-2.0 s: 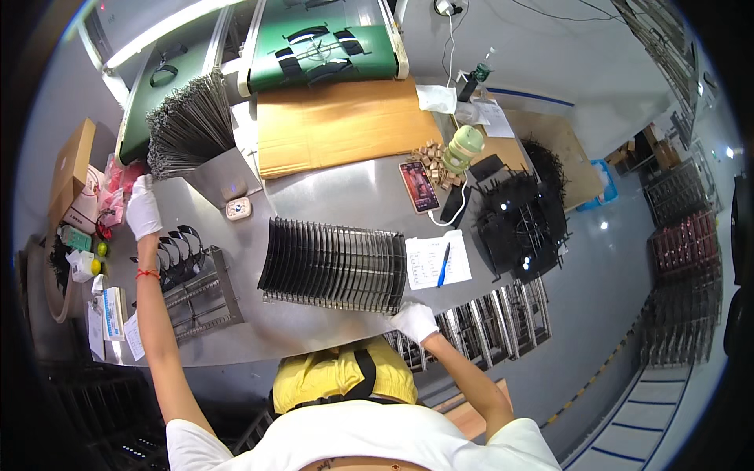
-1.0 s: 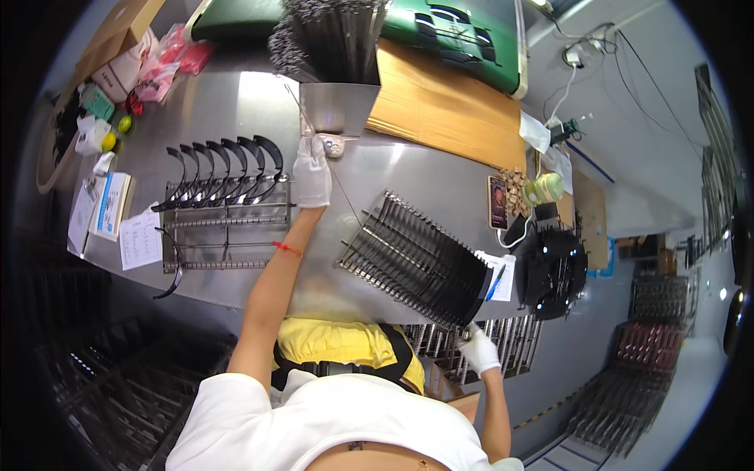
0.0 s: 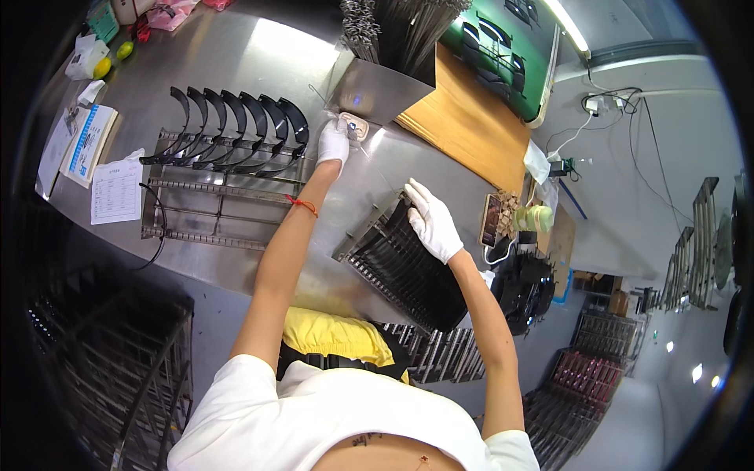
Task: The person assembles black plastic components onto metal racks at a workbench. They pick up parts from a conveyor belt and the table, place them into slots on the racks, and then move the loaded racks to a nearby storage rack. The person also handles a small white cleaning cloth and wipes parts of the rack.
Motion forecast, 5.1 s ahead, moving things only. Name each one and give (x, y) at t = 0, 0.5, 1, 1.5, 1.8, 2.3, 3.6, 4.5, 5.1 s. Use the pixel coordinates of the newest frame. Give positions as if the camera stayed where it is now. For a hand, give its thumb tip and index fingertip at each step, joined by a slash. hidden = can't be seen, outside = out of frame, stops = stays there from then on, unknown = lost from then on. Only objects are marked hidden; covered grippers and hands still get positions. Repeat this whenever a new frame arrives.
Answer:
metal rack filled with black parts: (403, 261) (414, 264) (405, 262) (394, 258) (373, 251) (382, 259) (432, 258) (426, 250) (593, 333)
thin metal rod: (350, 135) (368, 169) hidden hidden hidden hidden hidden hidden hidden
left hand: (340, 116)/(345, 119) (362, 151)/(361, 162) (375, 165)/(372, 172) (371, 170)/(362, 173) (364, 164)/(355, 160) (367, 172)/(361, 174) (412, 273)/(409, 264) (427, 281)/(408, 278) (592, 267)/(604, 235)
right hand: (414, 212)/(409, 188) (431, 229)/(432, 206) (456, 255)/(452, 243) (448, 256)/(443, 248) (468, 251)/(457, 241) (458, 257)/(442, 260) (516, 293)/(518, 286) (420, 301)/(445, 277) (613, 339)/(604, 339)

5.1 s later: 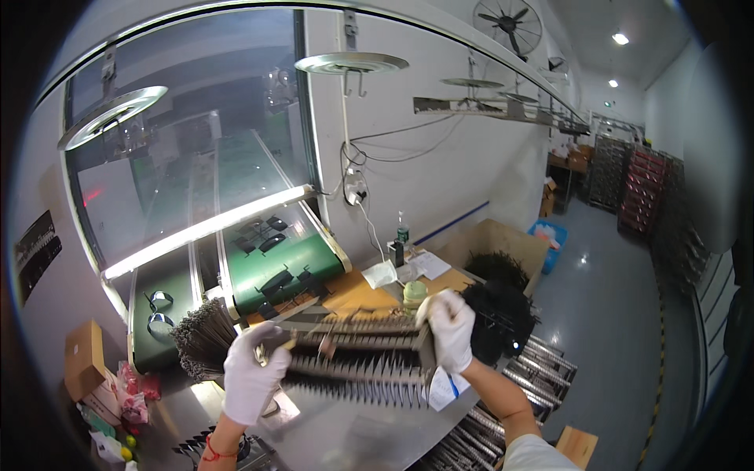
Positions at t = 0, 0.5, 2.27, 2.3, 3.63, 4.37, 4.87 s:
metal rack filled with black parts: (351, 357) (359, 137) hidden hidden hidden hidden hidden
small wire part holder: (159, 313) (159, 313) (159, 313) (159, 313) (148, 329) outside hidden
curved black plastic part: hidden hidden hidden hidden hidden (209, 440) outside
left hand: (284, 355)/(276, 336) (223, 417)/(223, 408) (371, 468)/outside (374, 470)/outside outside outside unknown
right hand: (426, 303)/(422, 315) (432, 85)/(426, 103) (290, 410)/(280, 393) (287, 419)/(281, 390) (150, 345)/(151, 344) (213, 458)/(208, 467) outside

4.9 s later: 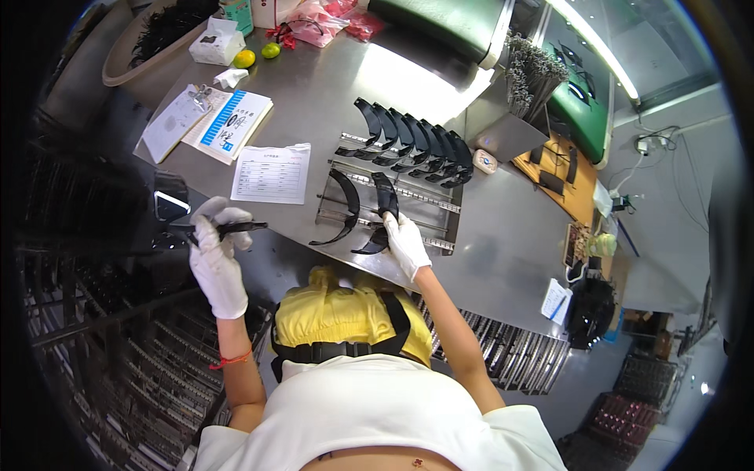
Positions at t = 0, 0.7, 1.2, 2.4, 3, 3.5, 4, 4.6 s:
wire fixture with four black parts: (554, 162) (554, 162) (554, 162) (554, 162) (554, 162) (554, 162) (552, 163) (558, 190)
small wire part holder: (218, 230) (385, 268) (148, 271) hidden hidden hidden hidden hidden
curved black plastic part: (384, 212) (367, 220) (367, 220) (367, 220) hidden hidden hidden hidden
curved black plastic part: (172, 210) (398, 248) (381, 223) (388, 226) hidden hidden hidden hidden
empty metal rack: hidden hidden hidden hidden (516, 168) (537, 267) (526, 267) (539, 263)
left hand: (194, 217)/(221, 202) (387, 284)/(391, 282) (165, 258)/(143, 228) unknown
right hand: (387, 212)/(384, 216) (391, 230)/(386, 239) (382, 207)/(390, 206) (500, 310)/(489, 304) (549, 283)/(540, 277) (578, 296)/(575, 293) (560, 186)/(571, 178) (568, 217)/(571, 205)

